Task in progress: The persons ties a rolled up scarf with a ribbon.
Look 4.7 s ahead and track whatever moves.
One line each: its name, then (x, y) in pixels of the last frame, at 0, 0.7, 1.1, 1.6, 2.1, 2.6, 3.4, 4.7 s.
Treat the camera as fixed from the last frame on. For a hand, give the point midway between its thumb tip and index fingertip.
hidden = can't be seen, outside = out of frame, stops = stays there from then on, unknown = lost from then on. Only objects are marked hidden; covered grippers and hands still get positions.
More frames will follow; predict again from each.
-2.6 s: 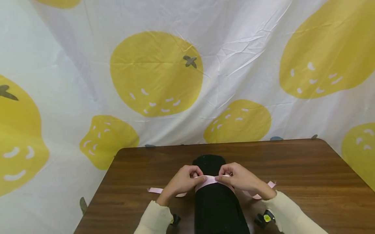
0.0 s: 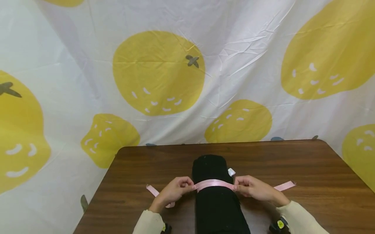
left hand: (196, 184) (197, 186) (198, 186) (197, 187) (197, 187) (196, 185) (195, 177) (195, 168)
right hand: (235, 186) (235, 187) (235, 187) (235, 187) (234, 187) (234, 184) (233, 178) (232, 167)

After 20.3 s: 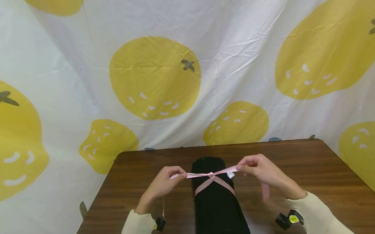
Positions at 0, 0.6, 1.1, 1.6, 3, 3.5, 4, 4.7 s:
pink satin ribbon: (212, 175) (212, 177) (212, 180) stops
left hand: (188, 173) (183, 175) (181, 179) (180, 185) (177, 185) (167, 181) (162, 176) (156, 184)
right hand: (237, 166) (242, 170) (246, 175) (247, 183) (251, 175) (260, 169) (270, 166) (274, 173)

